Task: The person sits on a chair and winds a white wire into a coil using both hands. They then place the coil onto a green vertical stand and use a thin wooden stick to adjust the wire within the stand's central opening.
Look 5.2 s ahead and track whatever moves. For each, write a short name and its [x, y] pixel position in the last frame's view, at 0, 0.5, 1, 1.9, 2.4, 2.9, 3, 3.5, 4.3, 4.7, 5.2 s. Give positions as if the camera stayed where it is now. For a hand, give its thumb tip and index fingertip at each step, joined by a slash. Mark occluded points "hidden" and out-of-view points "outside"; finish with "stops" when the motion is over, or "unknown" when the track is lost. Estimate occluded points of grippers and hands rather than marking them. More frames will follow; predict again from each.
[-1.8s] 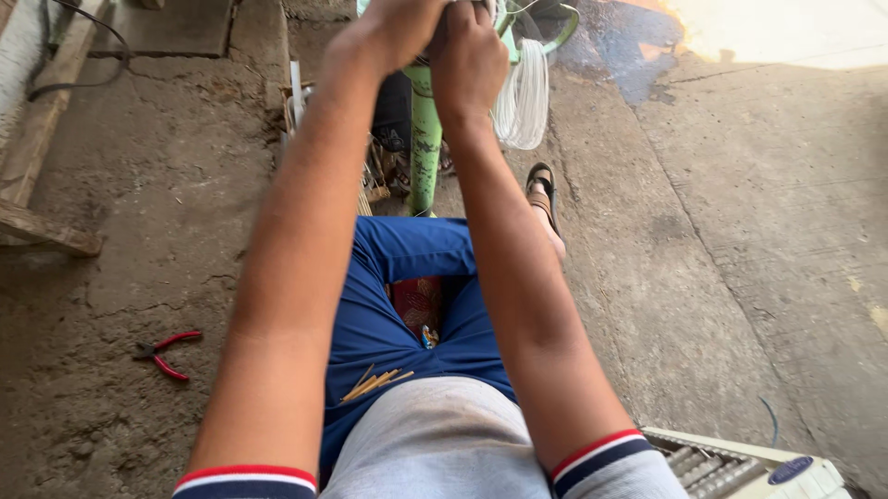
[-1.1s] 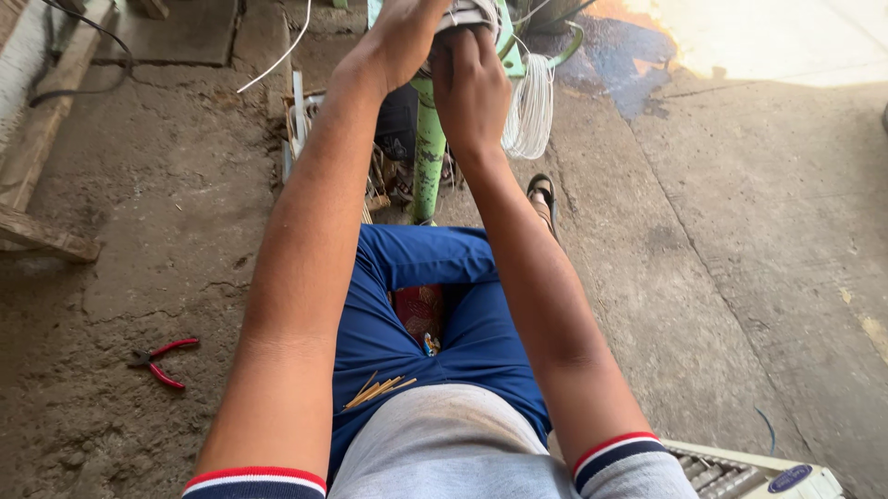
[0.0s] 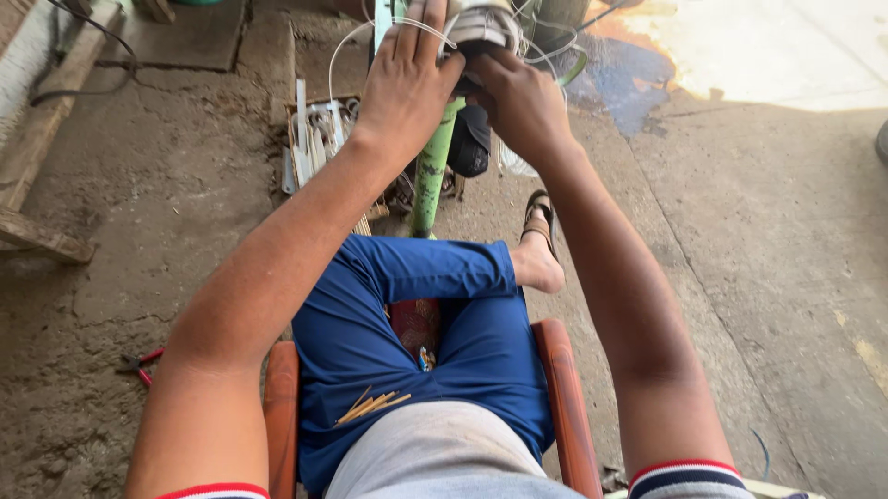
white wire coil: [537, 126] [537, 126] [537, 126] [537, 126] [537, 126] [541, 122] [546, 121] [591, 102] [564, 157] [496, 266] [457, 275]
left hand: [441, 78]/[442, 63] [440, 96]/[439, 68] [427, 69]/[433, 53] [407, 94]/[440, 69] [482, 253]/[484, 228] [451, 350]/[461, 329] [443, 356]/[454, 335] [432, 370]/[444, 352] [449, 373]/[460, 357] [461, 310]/[480, 281] [396, 248]/[438, 263]
right hand: [472, 98]/[474, 68] [466, 87]/[472, 68] [459, 75]/[470, 65] [469, 163]/[475, 107] [598, 121]/[587, 122] [552, 88]/[550, 77] [567, 82]/[560, 75] [593, 56]/[606, 28] [605, 150]/[604, 134] [559, 279]/[539, 274] [457, 354]/[464, 335]

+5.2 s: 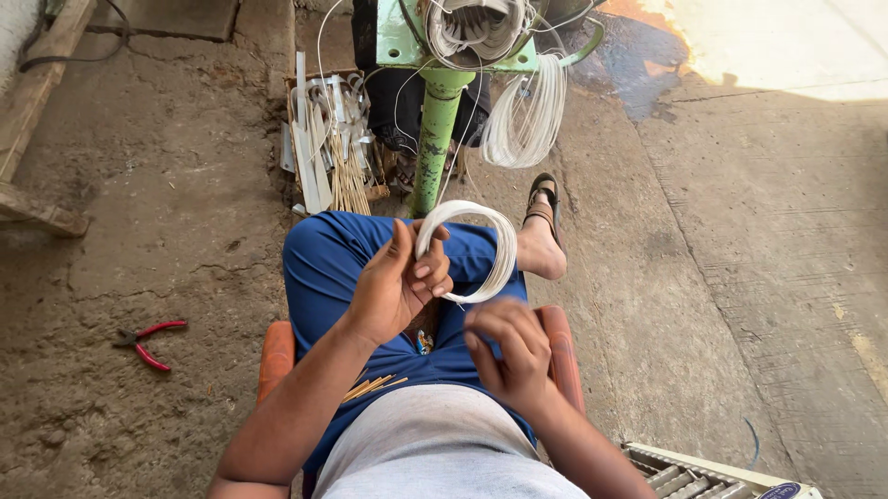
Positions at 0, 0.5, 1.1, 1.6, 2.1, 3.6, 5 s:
white wire coil: [466, 251] [474, 243] [462, 238] [455, 240] [449, 224] [462, 195] [478, 215]
left hand: [400, 224]/[444, 241] [402, 225]/[439, 239] [377, 212]/[410, 250] [375, 208]/[401, 249] [412, 210]/[436, 239] [444, 162]/[479, 139] [430, 189]/[447, 209]
right hand: [460, 334]/[467, 314] [439, 298]/[447, 283] [482, 293]/[480, 284] [489, 292]/[465, 286] [450, 190]/[444, 147] [466, 242]/[505, 188] [485, 228]/[507, 207]

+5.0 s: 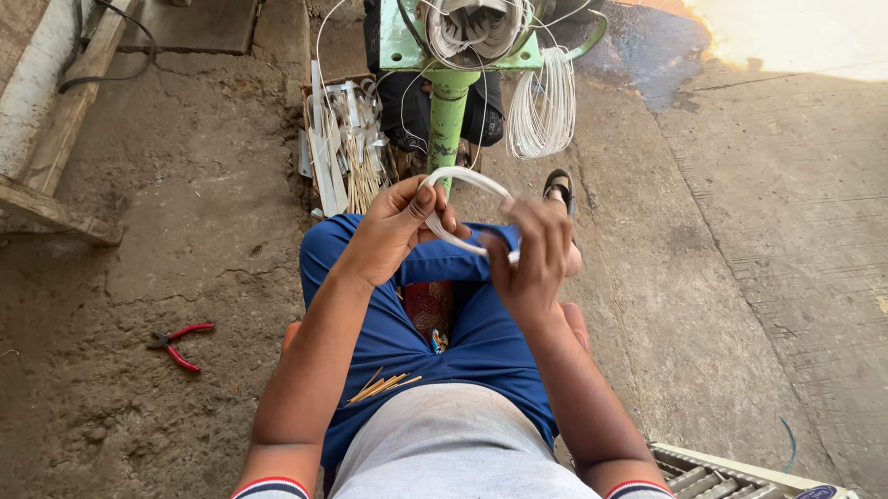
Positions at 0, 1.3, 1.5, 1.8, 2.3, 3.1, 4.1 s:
white wire coil: [469, 213] [471, 233] [468, 217] [481, 195] [463, 191] [460, 215] [464, 215]
left hand: [428, 190]/[447, 208] [445, 206]/[468, 219] [451, 191]/[467, 208] [461, 178]/[491, 170] [452, 161]/[480, 130] [440, 185]/[466, 148] [449, 197]/[475, 157]
right hand: [484, 226]/[505, 204] [487, 177]/[479, 159] [489, 179]/[483, 160] [506, 156]/[506, 141] [483, 206]/[488, 164] [531, 232]/[533, 231] [533, 234]/[534, 234]

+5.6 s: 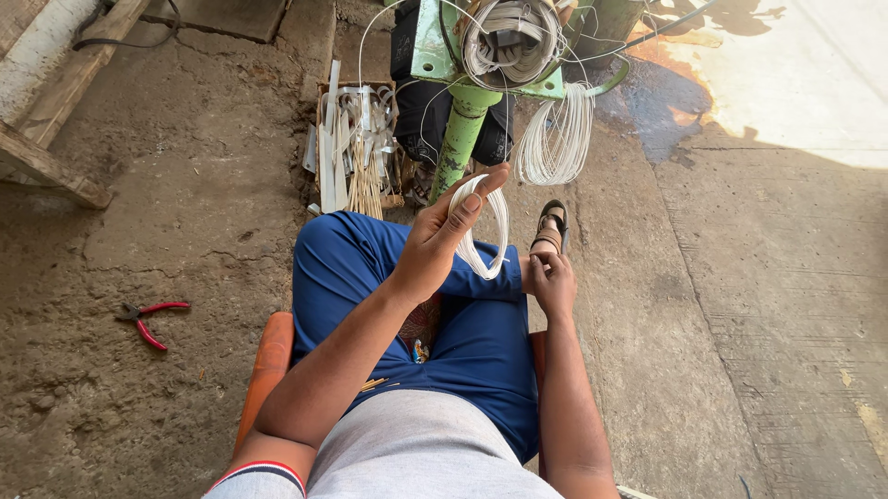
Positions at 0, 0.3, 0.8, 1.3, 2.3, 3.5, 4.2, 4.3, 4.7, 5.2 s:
left hand: [473, 201]/[501, 172] [473, 201]/[502, 173] [474, 199]/[503, 173] [473, 200]/[502, 172] [466, 203]/[495, 174] [468, 208]/[486, 169] stops

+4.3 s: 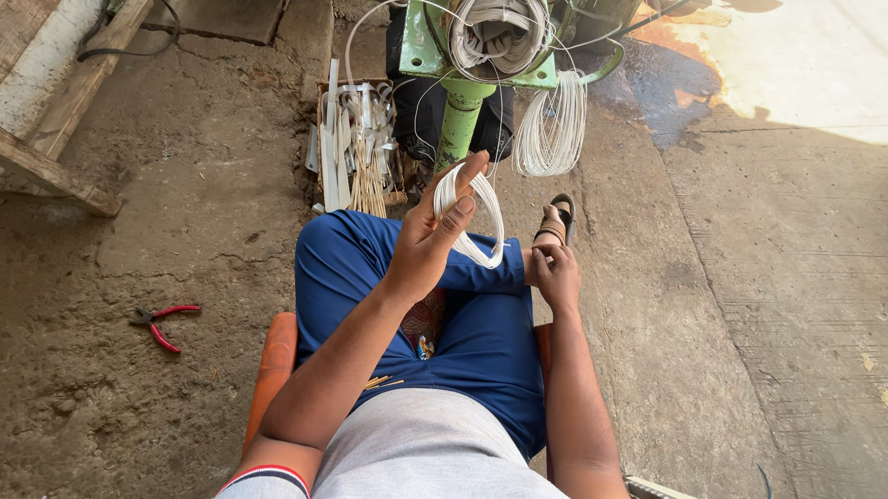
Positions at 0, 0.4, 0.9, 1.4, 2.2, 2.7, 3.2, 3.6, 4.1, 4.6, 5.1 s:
white wire coil: [469, 215] [470, 218] [471, 219] [471, 220] [483, 191] [491, 143] [501, 139] [503, 132] [500, 124] [494, 115] [493, 106]
left hand: [465, 205]/[474, 158] [463, 202]/[477, 160] [463, 205]/[478, 161] [463, 204]/[477, 163] [473, 154]/[509, 137] [484, 91]/[523, 82] [500, 73]/[542, 84] [500, 82]/[536, 74] [505, 66]/[543, 60] [491, 65]/[526, 60] [441, 59]/[485, 94]
right hand: [538, 250]/[537, 248] [537, 250]/[537, 249] [537, 251]/[536, 249] [536, 251]/[536, 249] [552, 210]/[559, 192] [522, 147]/[523, 113] [515, 141]/[521, 115] [533, 132]/[528, 100] [519, 124]/[516, 87] [526, 111]/[525, 67] [532, 91]/[530, 57]

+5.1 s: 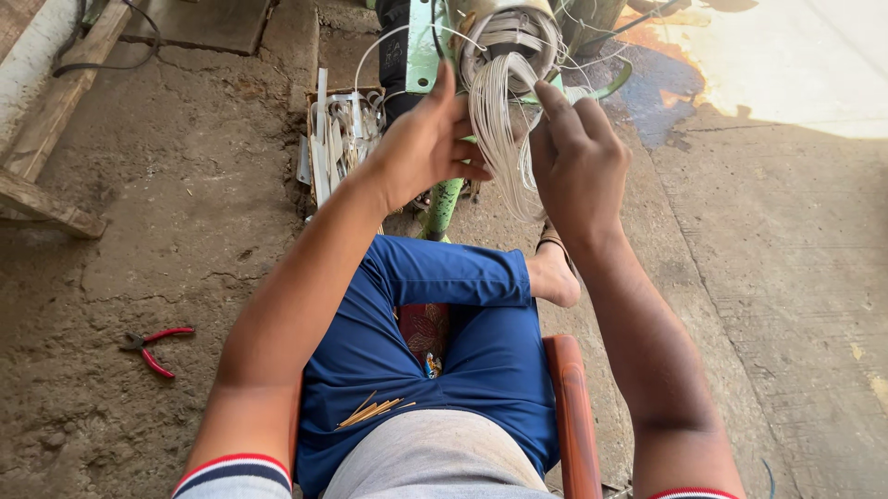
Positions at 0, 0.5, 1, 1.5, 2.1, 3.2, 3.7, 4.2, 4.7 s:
white wire coil: [505, 132] [510, 118] [515, 103] [519, 102] [508, 108] [486, 120] [483, 120] [480, 116] [496, 111]
left hand: [452, 86]/[493, 118] [474, 132]/[502, 80] [473, 109]/[471, 80] [481, 103]/[484, 62] [475, 130]/[483, 63] [451, 103]/[456, 59] [446, 105]/[468, 60] [445, 99]/[457, 58] [460, 92]/[460, 61]
right hand: [546, 117]/[544, 84] [525, 83]/[533, 57] [534, 61]/[537, 58] [543, 84]/[537, 55] [520, 85]/[527, 75] [513, 91]/[514, 82] [513, 96]/[513, 82] [509, 92]/[510, 81] [515, 113]/[513, 55]

